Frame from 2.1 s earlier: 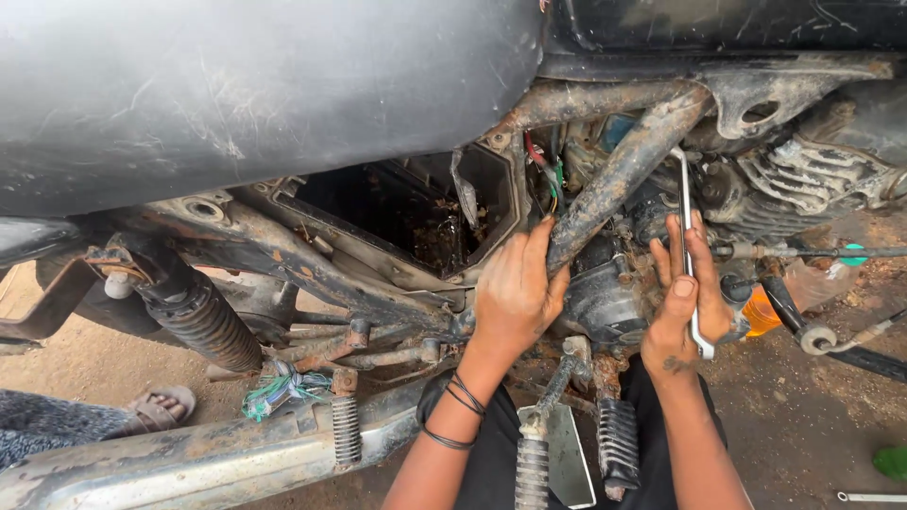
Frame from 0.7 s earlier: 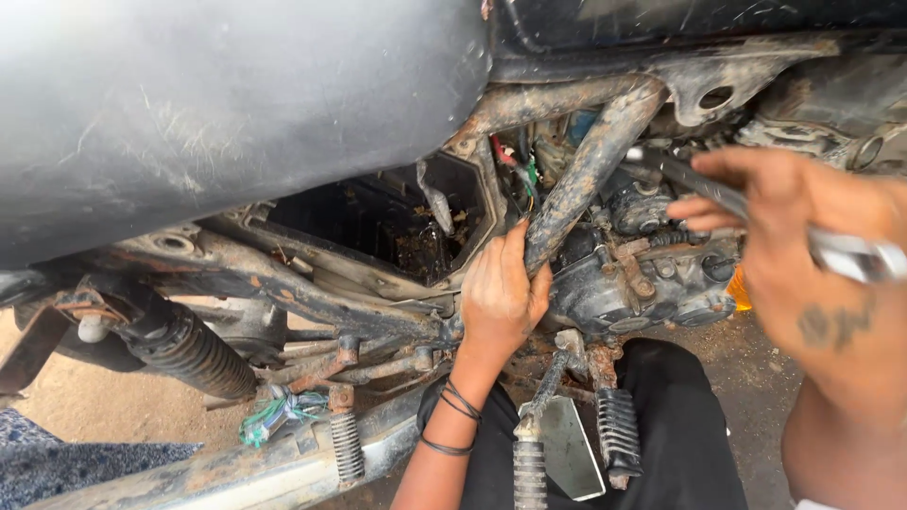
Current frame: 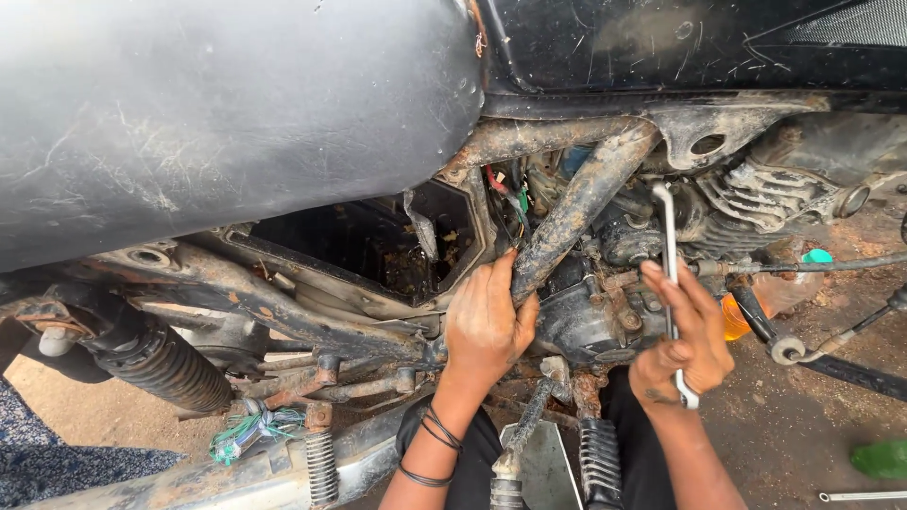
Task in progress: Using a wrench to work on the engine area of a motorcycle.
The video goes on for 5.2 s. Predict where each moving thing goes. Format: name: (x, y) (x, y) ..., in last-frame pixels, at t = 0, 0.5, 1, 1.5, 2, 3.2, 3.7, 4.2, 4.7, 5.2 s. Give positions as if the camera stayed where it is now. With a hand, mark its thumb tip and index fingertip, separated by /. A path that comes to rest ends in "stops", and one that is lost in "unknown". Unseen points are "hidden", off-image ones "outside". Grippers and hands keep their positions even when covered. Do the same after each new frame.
silver offset ring wrench: (673, 293) (648, 271) (652, 273) (756, 262) (665, 266) (661, 258) (634, 268) (645, 277) (770, 254) (741, 286)
left hand: (531, 291)/(508, 248) (532, 289)/(505, 247) (526, 292)/(501, 249) (528, 288)/(503, 246) (527, 287)/(504, 244) (530, 283)/(504, 243) (612, 226)/(611, 194) (608, 241)/(615, 193) (603, 247)/(619, 199) (587, 244)/(601, 197)
right hand: (673, 341)/(659, 269) (653, 328)/(641, 253) (628, 280)/(626, 253) (716, 192)/(675, 211) (673, 305)/(651, 238) (622, 283)/(635, 260) (597, 308)/(617, 276) (597, 315)/(635, 281) (732, 143)/(719, 210) (769, 321)/(740, 248)

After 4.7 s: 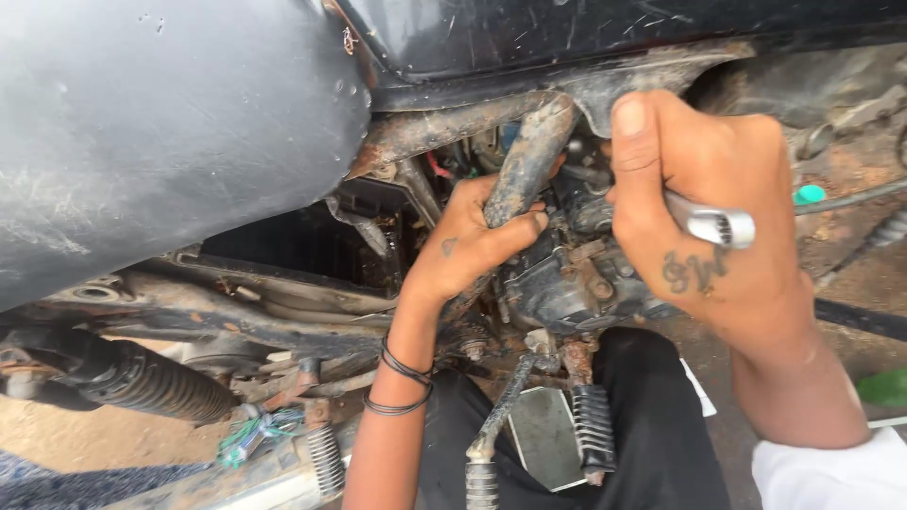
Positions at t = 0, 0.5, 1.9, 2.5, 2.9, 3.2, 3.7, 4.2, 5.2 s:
silver offset ring wrench: (677, 210) (678, 243) (610, 232) (603, 225) (591, 226) (590, 234) (598, 246) (604, 242) (649, 157)
left hand: (541, 217)/(556, 165) (526, 215)/(542, 164) (537, 218)/(554, 164) (537, 224)/(550, 164) (540, 222)/(552, 165) (539, 225)/(551, 167) (541, 227)/(547, 202) (538, 226)/(548, 177) (537, 217)/(543, 190)
right hand: (625, 96)/(631, 168) (701, 276)/(679, 203) (599, 278)/(604, 217) (581, 280)/(595, 210) (560, 311)/(573, 231) (559, 318)/(572, 243) (552, 321)/(572, 248) (567, 292)/(591, 242) (646, 50)/outside

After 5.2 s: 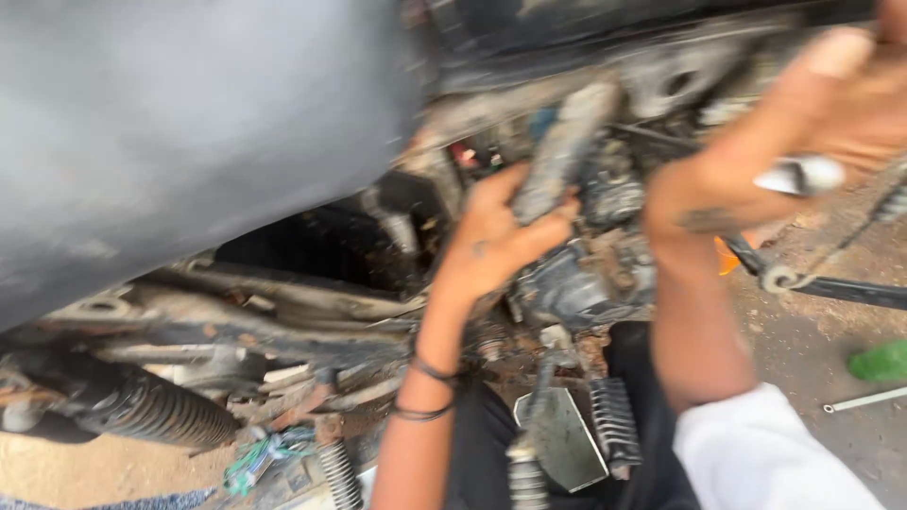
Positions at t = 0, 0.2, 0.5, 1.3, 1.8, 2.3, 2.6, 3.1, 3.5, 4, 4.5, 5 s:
silver offset ring wrench: (709, 153) (755, 156) (722, 197) (656, 228) (633, 222) (633, 230) (665, 235) (806, 212) (788, 211) (717, 249) (641, 240) (641, 244)
left hand: (573, 220)/(571, 192) (560, 223)/(563, 199) (560, 222)/(563, 201) (591, 221)/(586, 169) (592, 220)/(587, 166) (592, 222)/(595, 171) (587, 224)/(590, 175) (584, 237)/(590, 219) (576, 245)/(581, 216) (578, 236)/(581, 208) (573, 226)/(580, 202) (575, 240)/(587, 174)
right hand: (708, 43)/outside (860, 22)/outside (758, 185)/(754, 138) (671, 303)/(657, 237) (630, 284)/(627, 237) (621, 298)/(627, 246) (667, 300)/(637, 243) (902, 224)/(873, 115) (796, 104)/(883, 6) (758, 259)/(709, 213) (642, 293)/(638, 216) (632, 295)/(618, 225)

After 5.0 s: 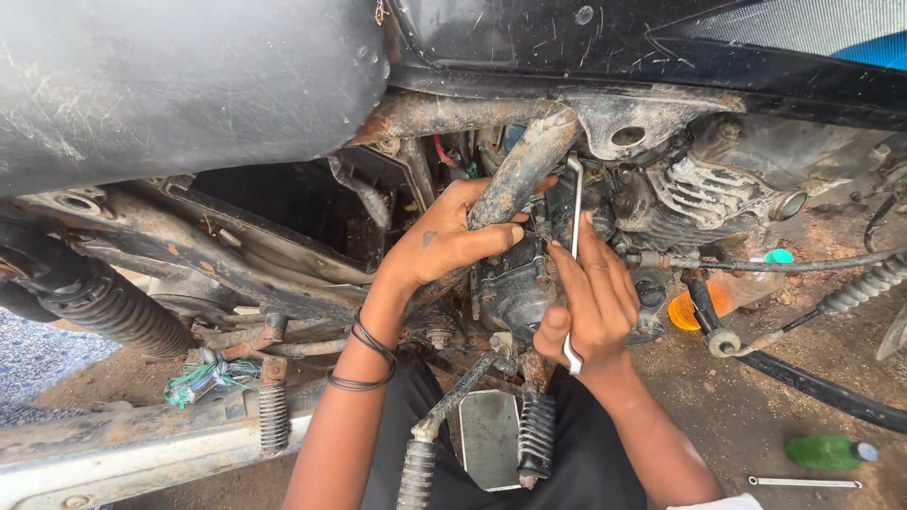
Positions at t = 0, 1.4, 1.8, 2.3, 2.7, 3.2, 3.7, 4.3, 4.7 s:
silver offset ring wrench: (574, 261) (665, 285) (695, 245) (693, 320) (612, 268) (610, 262) (609, 268) (629, 286) (654, 226)
left hand: (514, 242)/(547, 184) (511, 253)/(539, 205) (526, 253)/(552, 209) (534, 245)/(560, 196) (536, 249)/(567, 191) (545, 250)/(572, 189) (543, 250)/(576, 191) (541, 266)/(568, 202) (539, 249)/(556, 203)
right hand: (551, 305)/(563, 239) (687, 184)/(741, 57) (667, 131)/(794, 5) (701, 407)/(690, 310) (611, 329)/(608, 253) (615, 338)/(614, 247) (605, 314)/(600, 240) (692, 346)/(760, 268) (734, 187)/(846, 95)

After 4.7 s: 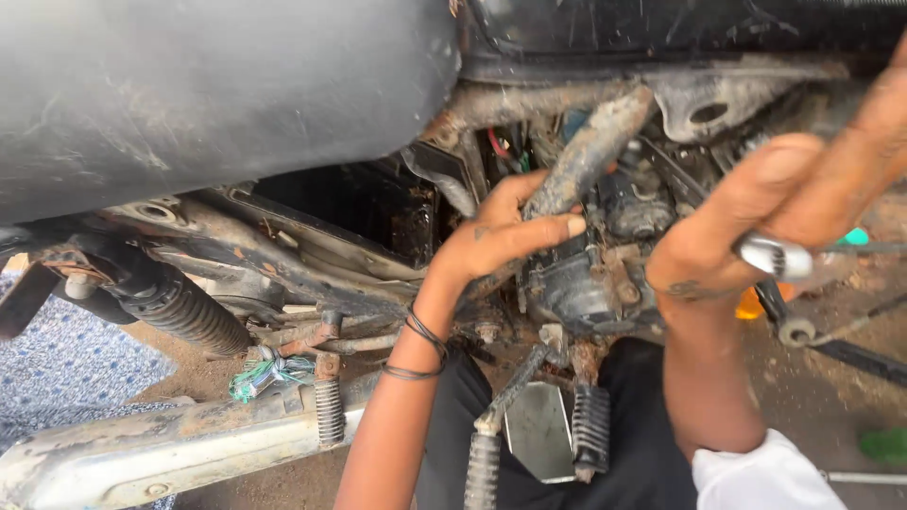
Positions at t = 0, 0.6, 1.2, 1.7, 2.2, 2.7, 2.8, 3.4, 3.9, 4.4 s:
silver offset ring wrench: (701, 195) (711, 255) (656, 238) (642, 237) (649, 251) (763, 233) (756, 222) (652, 255) (652, 272) (643, 257)
left hand: (578, 229)/(592, 183) (585, 221)/(614, 165) (584, 230)/(610, 169) (585, 236)/(611, 172) (587, 234)/(616, 173) (583, 241)/(608, 181) (583, 232)/(606, 177) (581, 233)/(606, 177) (582, 239)/(606, 181) (582, 244)/(614, 179)
right hand: (788, 150)/outside (717, 318)/(723, 238) (665, 315)/(671, 213) (577, 309)/(636, 229) (645, 276)/(642, 225) (735, 115)/(714, 179) (691, 135)/(718, 205) (640, 283)/(661, 226) (669, 319)/(664, 241) (625, 311)/(649, 231)

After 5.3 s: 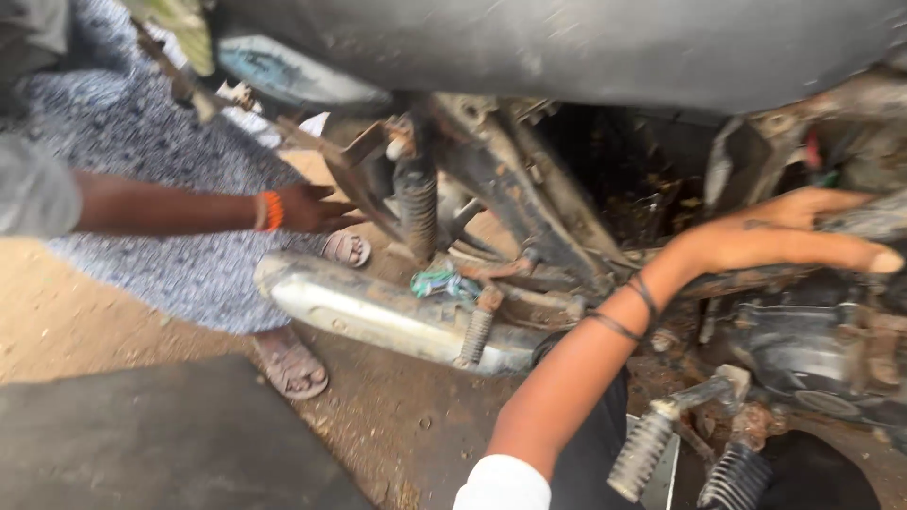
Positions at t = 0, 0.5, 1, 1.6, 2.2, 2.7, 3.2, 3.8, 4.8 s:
left hand: (837, 259)/(871, 214) (820, 224)/(828, 199) outside outside (906, 274)/outside (888, 278)/outside (888, 276)/outside (901, 305)/outside outside

